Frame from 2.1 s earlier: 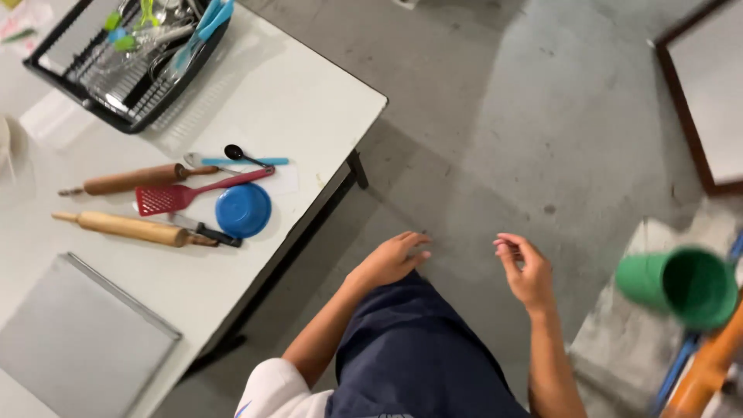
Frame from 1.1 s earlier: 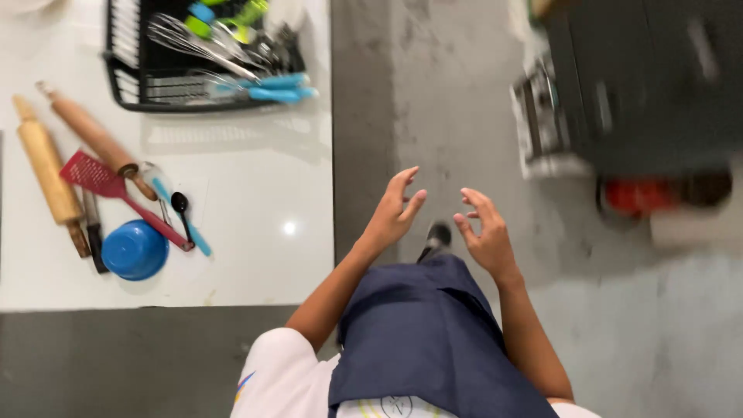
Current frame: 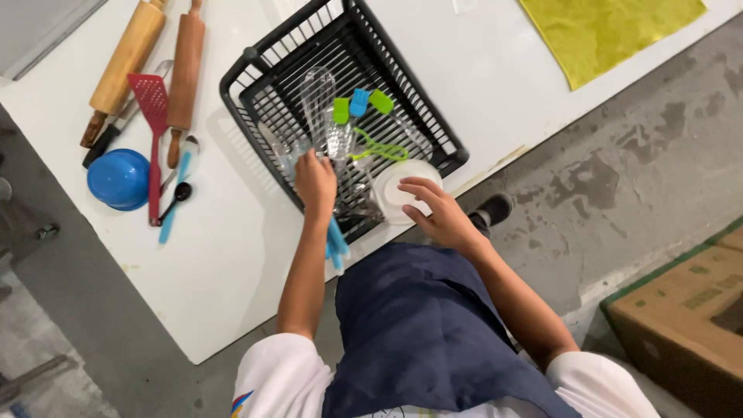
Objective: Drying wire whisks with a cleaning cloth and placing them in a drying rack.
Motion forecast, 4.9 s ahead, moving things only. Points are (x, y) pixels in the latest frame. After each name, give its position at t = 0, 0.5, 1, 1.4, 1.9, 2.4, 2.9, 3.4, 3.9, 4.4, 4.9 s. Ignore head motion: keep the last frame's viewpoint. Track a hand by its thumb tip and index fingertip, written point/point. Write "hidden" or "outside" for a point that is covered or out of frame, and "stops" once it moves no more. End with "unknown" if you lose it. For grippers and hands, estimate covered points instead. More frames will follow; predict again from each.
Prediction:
metal wire whisk: (318, 134) (429, 74) outside outside outside outside outside outside outside outside outside
yellow cleaning cloth: (606, 26) (606, 26) (606, 26) outside outside outside outside outside outside outside outside
left hand: (327, 160)/(312, 150) (443, 132)/(432, 122) (604, 39)/(598, 35) (656, 5)/(646, 6) outside outside outside outside outside outside outside
right hand: (406, 209)/(401, 187) (623, 99)/(626, 85) (652, 20)/outside outside outside outside outside outside outside outside outside

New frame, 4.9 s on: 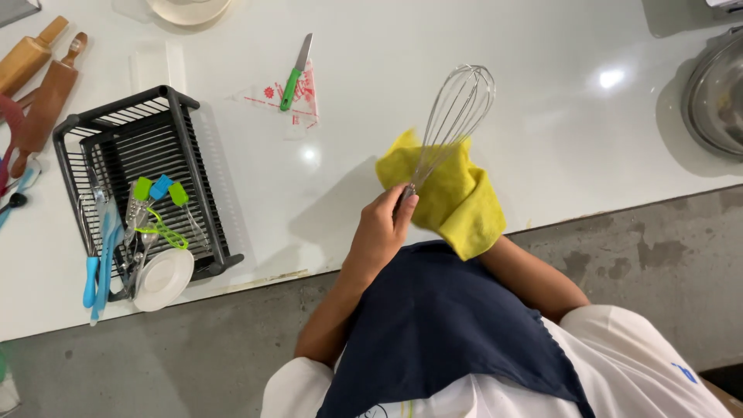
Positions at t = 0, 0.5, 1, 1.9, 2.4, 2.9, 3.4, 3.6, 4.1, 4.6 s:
metal wire whisk: (430, 160) (435, 186) (437, 200) (448, 130) (387, 167) (378, 167) (273, 167) (304, 166) (336, 172) (266, 171)
yellow cleaning cloth: (450, 195) (474, 165) (499, 155) (458, 197) (450, 225) (441, 225) (445, 230) (448, 208) (417, 223) (426, 215)
left hand: (416, 198)/(410, 186) (418, 220)/(410, 210) (420, 233)/(412, 219) (420, 178)/(406, 171) (401, 151)/(393, 141) (387, 149)/(381, 142) (249, 143)/(250, 128) (296, 148)/(293, 130) (320, 146)/(323, 137) (259, 136)/(278, 160)
right hand: (446, 178)/(429, 164) (489, 139)/(462, 130) (482, 142)/(483, 128) (453, 166)/(432, 163) (435, 214)/(430, 210) (422, 239)/(411, 224) (450, 221)/(445, 210) (438, 236)/(438, 203) (417, 228)/(410, 195) (392, 200)/(397, 187)

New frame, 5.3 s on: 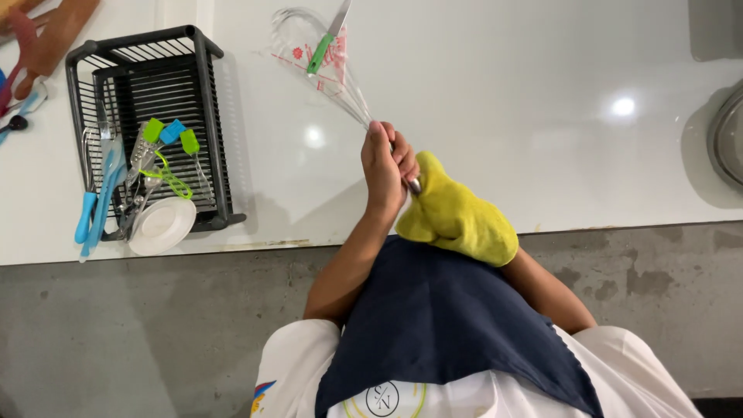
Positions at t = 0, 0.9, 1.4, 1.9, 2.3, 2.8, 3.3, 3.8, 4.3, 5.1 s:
metal wire whisk: (352, 107) (436, 176) (441, 177) (421, 191) (389, 177) (415, 127) (408, 122) (411, 71) (446, 68) (395, 118)
yellow cleaning cloth: (456, 215) (491, 152) (420, 176) (465, 159) (470, 151) (466, 142) (434, 189) (404, 144) (483, 68) (447, 123)
left hand: (371, 123)/(392, 137) (424, 198)/(413, 192) (421, 201)/(425, 186) (414, 212)/(403, 206) (375, 205)/(371, 199) (451, 185)/(433, 159) (411, 162)/(400, 159) (410, 137)/(383, 127) (425, 118)/(397, 106) (385, 148)/(374, 150)
right hand: (435, 241)/(433, 204) (509, 107)/(489, 101) (446, 183)/(439, 163) (480, 141)/(467, 130) (501, 132)/(482, 124) (460, 159)/(478, 136) (529, 131)/(508, 127) (454, 105)/(455, 92) (546, 95)/(548, 94) (522, 104)/(527, 97)

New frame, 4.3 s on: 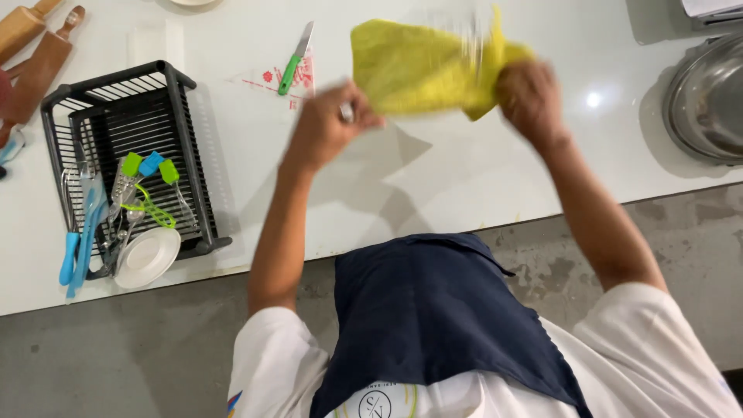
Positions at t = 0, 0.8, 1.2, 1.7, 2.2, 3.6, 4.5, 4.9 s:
metal wire whisk: (395, 72) (363, 127) (345, 81) (383, 175) (278, 208) outside outside outside
yellow cleaning cloth: (435, 70) (414, 127) (437, 69) (420, 142) (420, 142) hidden hidden hidden
left hand: (383, 121)/(355, 112) (357, 156)/(347, 160) (351, 117)/(342, 120) (385, 201)/(372, 204) (295, 234)/(301, 220) outside outside outside
right hand: (498, 89)/(499, 87) (483, 101)/(486, 94) (547, 75)/(553, 49) (491, 183)/(496, 171) (331, 266)/(322, 254) outside outside outside

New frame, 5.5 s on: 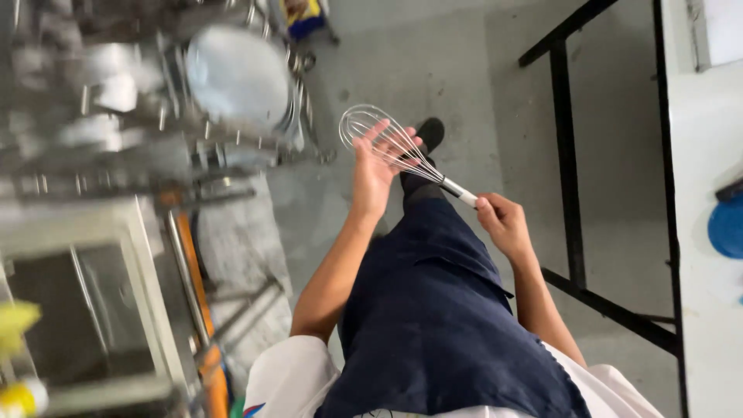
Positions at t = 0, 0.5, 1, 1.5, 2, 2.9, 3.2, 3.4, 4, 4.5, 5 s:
metal wire whisk: (420, 166) outside outside outside outside outside outside outside outside outside outside
left hand: (353, 140)/(387, 118) outside outside outside outside outside outside outside outside outside outside
right hand: (479, 197)/(474, 205) outside/(519, 8) outside outside outside outside outside outside outside outside outside

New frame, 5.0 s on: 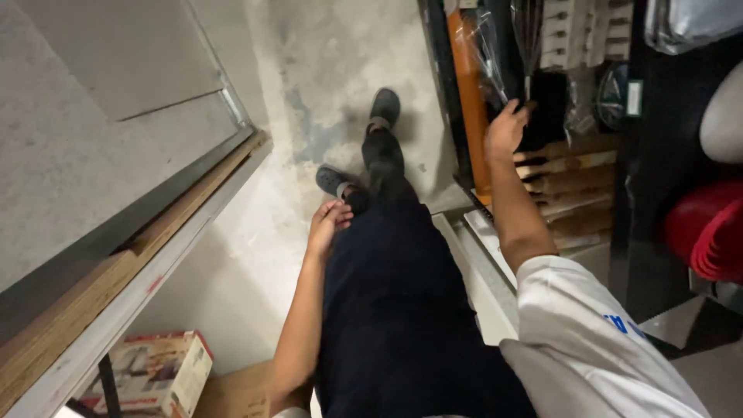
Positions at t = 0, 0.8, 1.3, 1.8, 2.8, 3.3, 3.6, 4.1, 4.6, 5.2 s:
metal wire whisk: (499, 79) (510, 69) (512, 70) hidden hidden hidden hidden hidden hidden hidden
left hand: (337, 204)/(341, 200) (347, 186)/(352, 186) (324, 193)/(329, 191) (244, 258)/(248, 246) (79, 382)/(86, 374) outside outside outside outside outside
right hand: (506, 115)/(518, 99) (508, 99)/(527, 98) (437, 144)/(454, 136) (264, 257)/(258, 241) outside/(39, 414) outside outside outside outside outside

